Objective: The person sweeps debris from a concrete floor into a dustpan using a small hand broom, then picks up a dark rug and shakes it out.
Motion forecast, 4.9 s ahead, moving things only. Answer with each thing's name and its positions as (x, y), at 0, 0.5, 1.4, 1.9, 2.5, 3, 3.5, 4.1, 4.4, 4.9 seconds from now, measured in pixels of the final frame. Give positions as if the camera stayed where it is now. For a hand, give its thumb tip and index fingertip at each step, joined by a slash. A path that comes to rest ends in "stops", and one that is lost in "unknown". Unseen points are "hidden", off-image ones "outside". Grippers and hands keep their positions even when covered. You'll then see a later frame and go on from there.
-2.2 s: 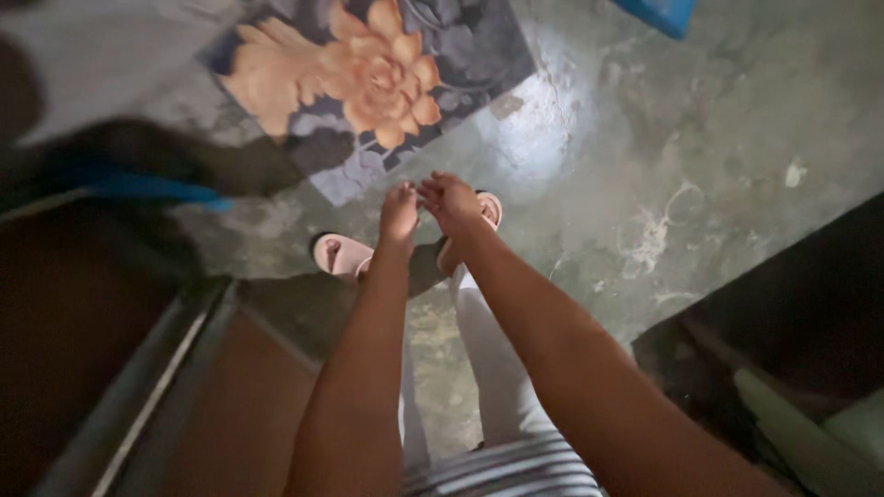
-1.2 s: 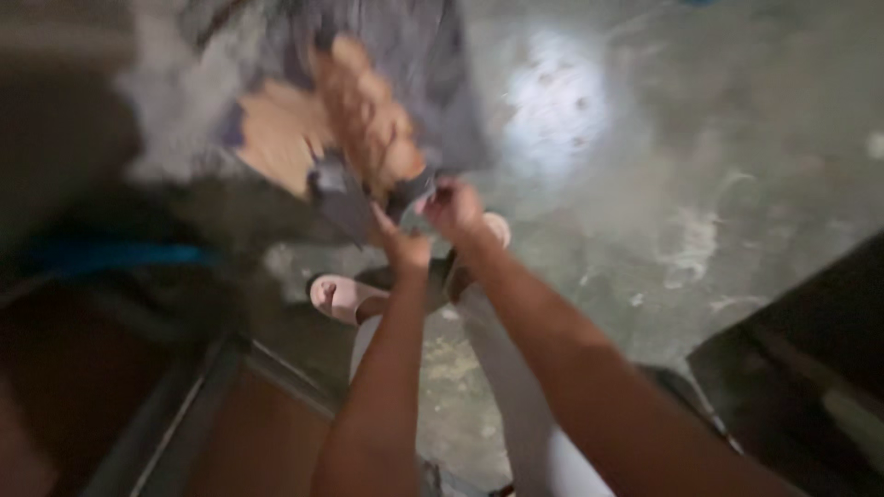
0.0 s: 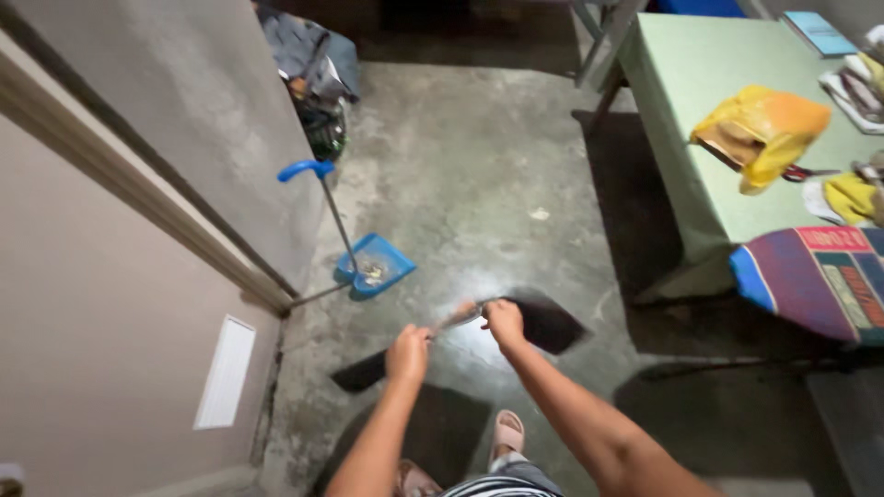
dark rug with orange flower: (463, 320) (480, 318) (501, 331) (486, 321) (504, 344) (517, 330) (483, 325) (511, 297) (503, 287) (478, 288)
left hand: (429, 337)/(433, 335) (477, 342)/(463, 325) (445, 315)/(443, 320) (420, 342)/(423, 305) (461, 363)/(428, 320) (482, 353)/(446, 308) (434, 360)/(403, 323) (437, 278)/(424, 269) (497, 251)/(491, 248) (536, 239)/(537, 234)
right hand: (486, 302)/(483, 309) (515, 292)/(513, 301) (515, 295)/(517, 302) (525, 271)/(526, 264) (532, 288)/(535, 283) (516, 292)/(516, 284) (538, 271)/(538, 272) (573, 261)/(570, 264) (587, 262)/(583, 268) (569, 268)/(571, 259)

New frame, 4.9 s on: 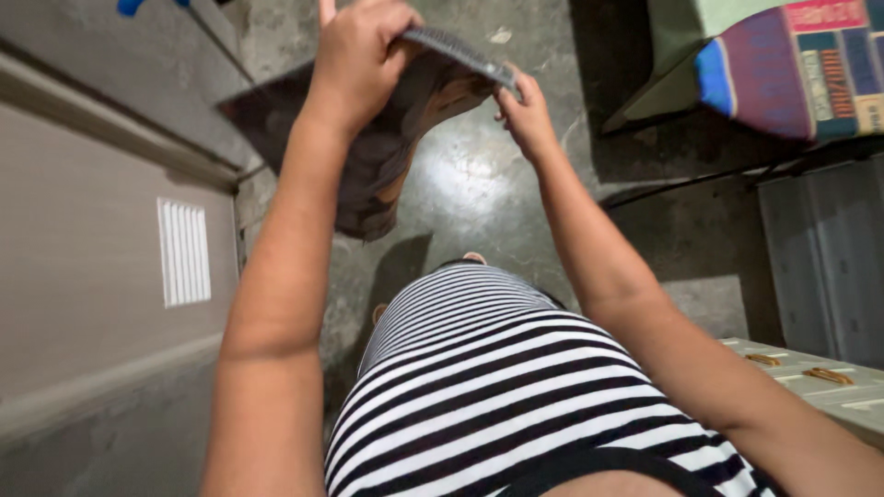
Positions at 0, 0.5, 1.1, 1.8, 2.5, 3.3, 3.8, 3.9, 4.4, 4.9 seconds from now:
dark rug with orange flower: (387, 124) (382, 133) (457, 155) (469, 104) outside outside outside outside outside outside
right hand: (499, 89)/(502, 77) (476, 92)/(475, 104) (485, 68)/(481, 86) (514, 73)/(520, 69) (495, 8)/(493, 2) outside outside outside outside outside

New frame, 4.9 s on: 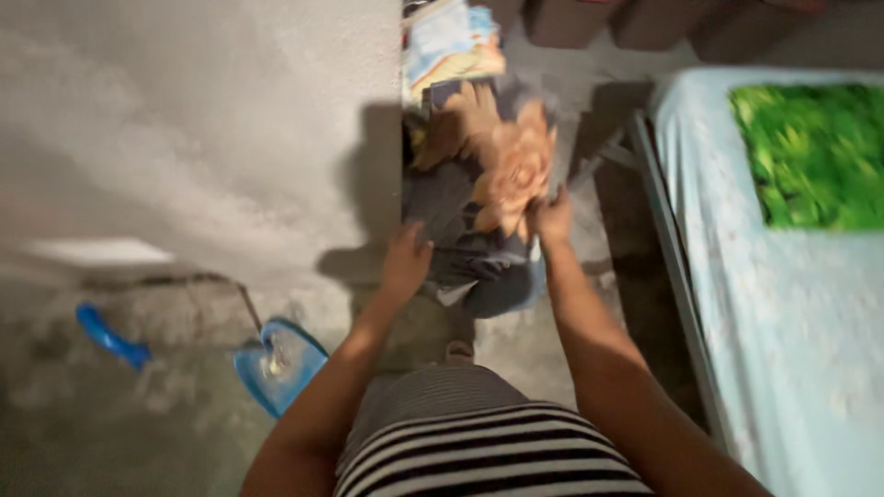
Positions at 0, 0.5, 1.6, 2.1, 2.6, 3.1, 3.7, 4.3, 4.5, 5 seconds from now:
left hand: (430, 244)/(420, 223) (403, 245)/(387, 228) (175, 388)/(172, 380) outside outside outside outside outside outside outside
right hand: (535, 191)/(555, 184) (413, 239)/(403, 236) (139, 314)/(113, 287) (42, 434)/(3, 446) outside outside outside outside outside outside

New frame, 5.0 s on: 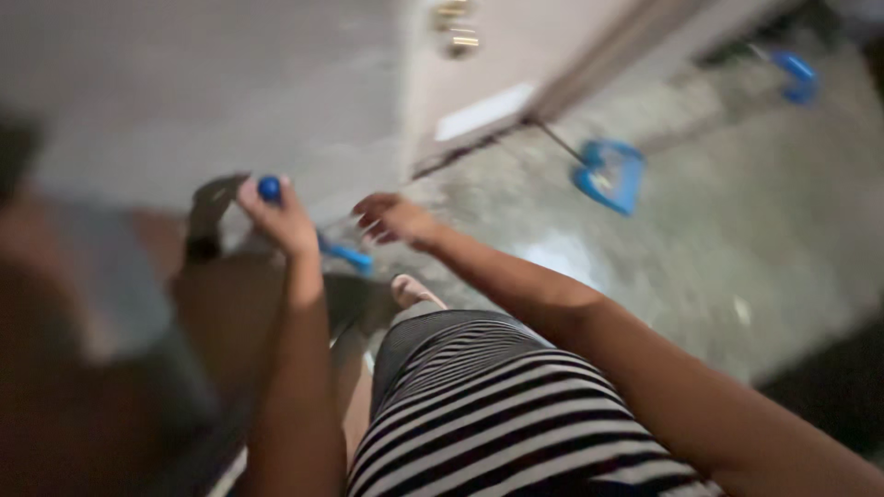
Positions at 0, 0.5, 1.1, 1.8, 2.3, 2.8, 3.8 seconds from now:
small blue broom: (325, 244) (457, 234) (606, 315) (576, 351) (610, 364) (621, 401) (613, 343)
left hand: (287, 183)/(255, 182) (639, 313)/(636, 287) (699, 425)/(693, 423) (699, 333)/(694, 334) (751, 353)/(750, 358) (762, 362)/(759, 364) (771, 375)/(769, 374)
right hand: (369, 207)/(356, 209) (543, 256)/(537, 263) (642, 367)/(643, 372) (620, 377)/(616, 379) (656, 412)/(659, 414) (670, 428)/(674, 434) (697, 407)/(691, 399)

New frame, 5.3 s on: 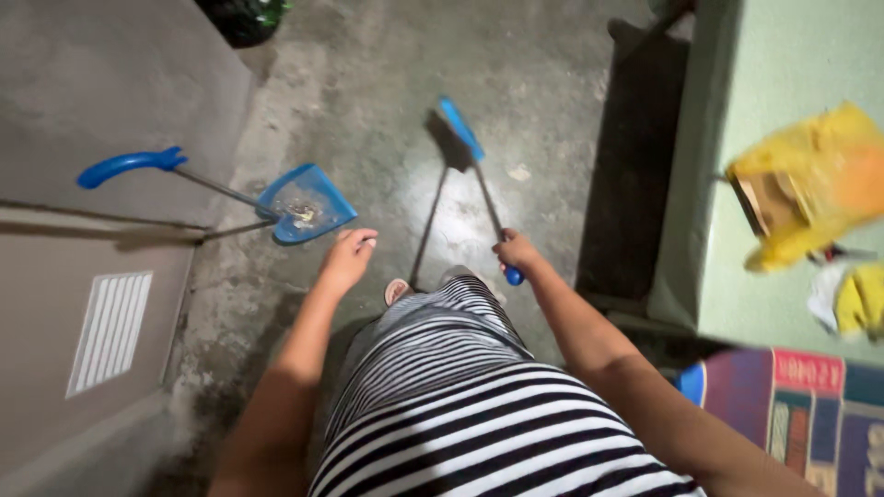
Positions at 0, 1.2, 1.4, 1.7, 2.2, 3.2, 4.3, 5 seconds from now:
blue long-handled dustpan: (304, 204) (300, 212) (300, 210) (314, 247) (370, 331) (399, 441) (337, 478) outside
small blue broom: (482, 184) (324, 118) (312, 119) (304, 132) (317, 285) (319, 431) (231, 489) outside
left hand: (372, 243)/(374, 235) (208, 196)/(205, 195) (238, 208)/(243, 208) (280, 282)/(274, 277) (404, 437)/(398, 447) outside outside outside
right hand: (492, 250)/(496, 235) (379, 133)/(377, 130) (378, 123)/(368, 118) (354, 135)/(356, 132) (363, 273)/(354, 268) (340, 399)/(345, 394) (260, 464)/(259, 459) outside

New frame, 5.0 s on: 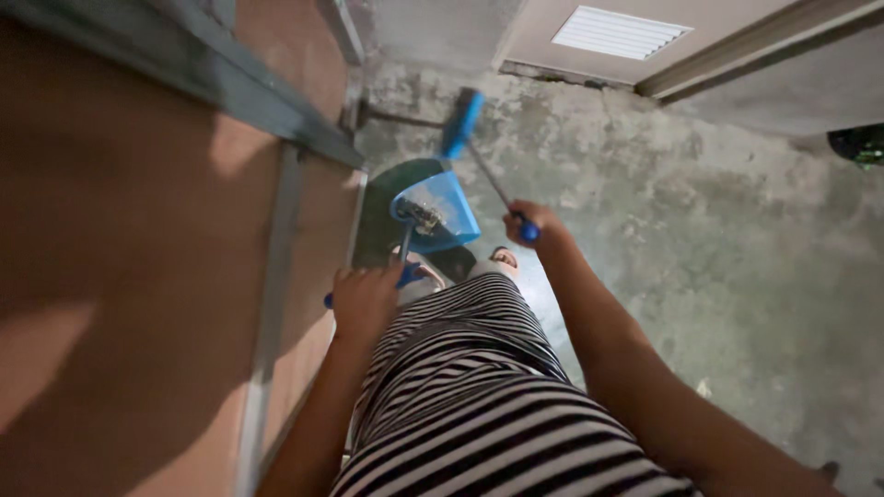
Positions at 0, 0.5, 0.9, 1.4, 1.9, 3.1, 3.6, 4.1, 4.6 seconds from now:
blue long-handled dustpan: (434, 213) (434, 188) (440, 168) (450, 154) (453, 163) (536, 149) (515, 169) (482, 191) (501, 206)
small blue broom: (483, 166) (417, 137) (412, 126) (413, 117) (433, 105) (603, 179) (547, 179) (579, 237) (583, 259)
left hand: (392, 285)/(397, 261) (381, 263)/(388, 251) (398, 259)/(400, 234) (408, 244)/(409, 224) (413, 254)/(414, 234) (442, 174)/(439, 166) (422, 159)/(429, 142) (410, 171)/(416, 158) (434, 174)/(441, 157)
right hand: (506, 200)/(510, 209) (464, 160)/(467, 171) (463, 153)/(465, 159) (457, 145)/(463, 159) (477, 127)/(480, 137) (618, 219)/(619, 231) (564, 228)/(559, 235) (568, 281)/(564, 284) (581, 292)/(577, 299)

